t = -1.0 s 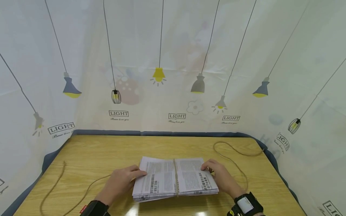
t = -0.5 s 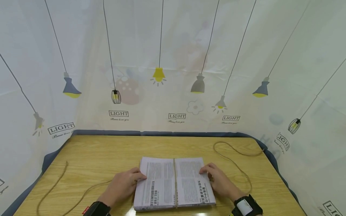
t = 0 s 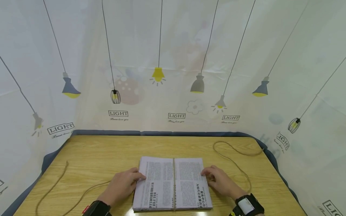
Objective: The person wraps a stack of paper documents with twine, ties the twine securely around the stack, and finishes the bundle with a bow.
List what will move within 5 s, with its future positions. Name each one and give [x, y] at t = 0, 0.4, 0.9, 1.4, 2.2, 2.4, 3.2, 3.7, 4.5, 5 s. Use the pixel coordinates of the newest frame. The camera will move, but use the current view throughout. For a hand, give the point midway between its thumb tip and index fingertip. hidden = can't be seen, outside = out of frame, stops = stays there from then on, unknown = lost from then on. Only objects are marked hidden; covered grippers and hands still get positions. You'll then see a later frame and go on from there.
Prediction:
left hand: [144, 177] [144, 176] [142, 176] [128, 173] [112, 179] [114, 179] [117, 168] [121, 157] [116, 144] [123, 140]
right hand: [203, 175] [204, 176] [205, 175] [207, 174] [211, 172] [211, 171] [212, 168] stops

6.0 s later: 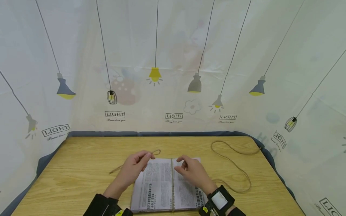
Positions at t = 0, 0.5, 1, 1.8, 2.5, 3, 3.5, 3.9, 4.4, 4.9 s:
left hand: [154, 154] [162, 167] [163, 172] [164, 169] [151, 161] [143, 165] [139, 170] stops
right hand: [176, 162] [169, 159] [173, 147] [193, 138] [216, 140] [220, 151] [227, 168] [226, 171] stops

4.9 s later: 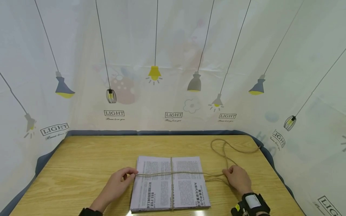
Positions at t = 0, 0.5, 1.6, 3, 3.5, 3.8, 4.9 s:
left hand: [139, 170] [139, 170] [139, 171] [140, 171] [142, 170] [147, 168] [193, 167]
right hand: [224, 169] [235, 160] [254, 149] [262, 123] [236, 128] [215, 138] [201, 148]

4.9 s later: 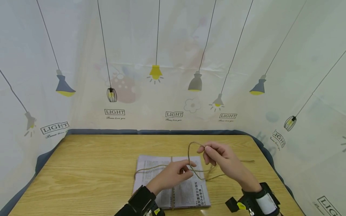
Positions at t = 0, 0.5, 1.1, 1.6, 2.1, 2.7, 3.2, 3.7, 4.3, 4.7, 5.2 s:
left hand: [194, 166] [188, 169] [181, 165] [167, 154] [160, 151] [159, 148] [164, 151] [165, 153] [159, 138] [157, 134] [152, 137]
right hand: [202, 148] [216, 140] [217, 139] [206, 148] [196, 161] [183, 160] [165, 160] [170, 158] [170, 179] [169, 181] [174, 181]

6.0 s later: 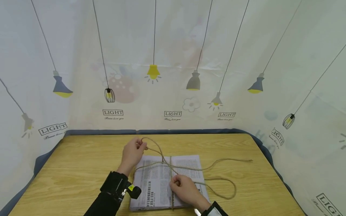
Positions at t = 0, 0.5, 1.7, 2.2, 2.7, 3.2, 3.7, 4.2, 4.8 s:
left hand: [147, 142] [140, 145] [161, 158] [162, 163] [170, 167] [174, 180] [168, 179] [155, 172] [138, 161]
right hand: [171, 180] [171, 181] [175, 177] [179, 180] [181, 181] [195, 162] [204, 166] [207, 170] [208, 168]

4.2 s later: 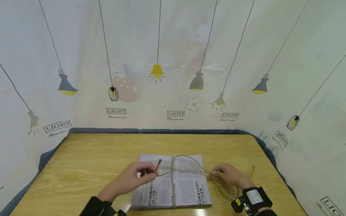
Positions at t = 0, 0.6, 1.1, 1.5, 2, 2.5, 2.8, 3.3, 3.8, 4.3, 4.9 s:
length of brown twine: [173, 170] [172, 170] [172, 170] [171, 170] [172, 170] [172, 169] [173, 168] [177, 166] [181, 168] [183, 171] [183, 170]
left hand: [158, 172] [141, 159] [116, 150] [107, 151] [128, 186] [150, 211] [157, 209] [151, 190] [150, 171] [152, 164] [143, 159]
right hand: [209, 170] [211, 169] [211, 168] [211, 167] [206, 164] [198, 155] [197, 157] [203, 168] [202, 185] [198, 196] [201, 193]

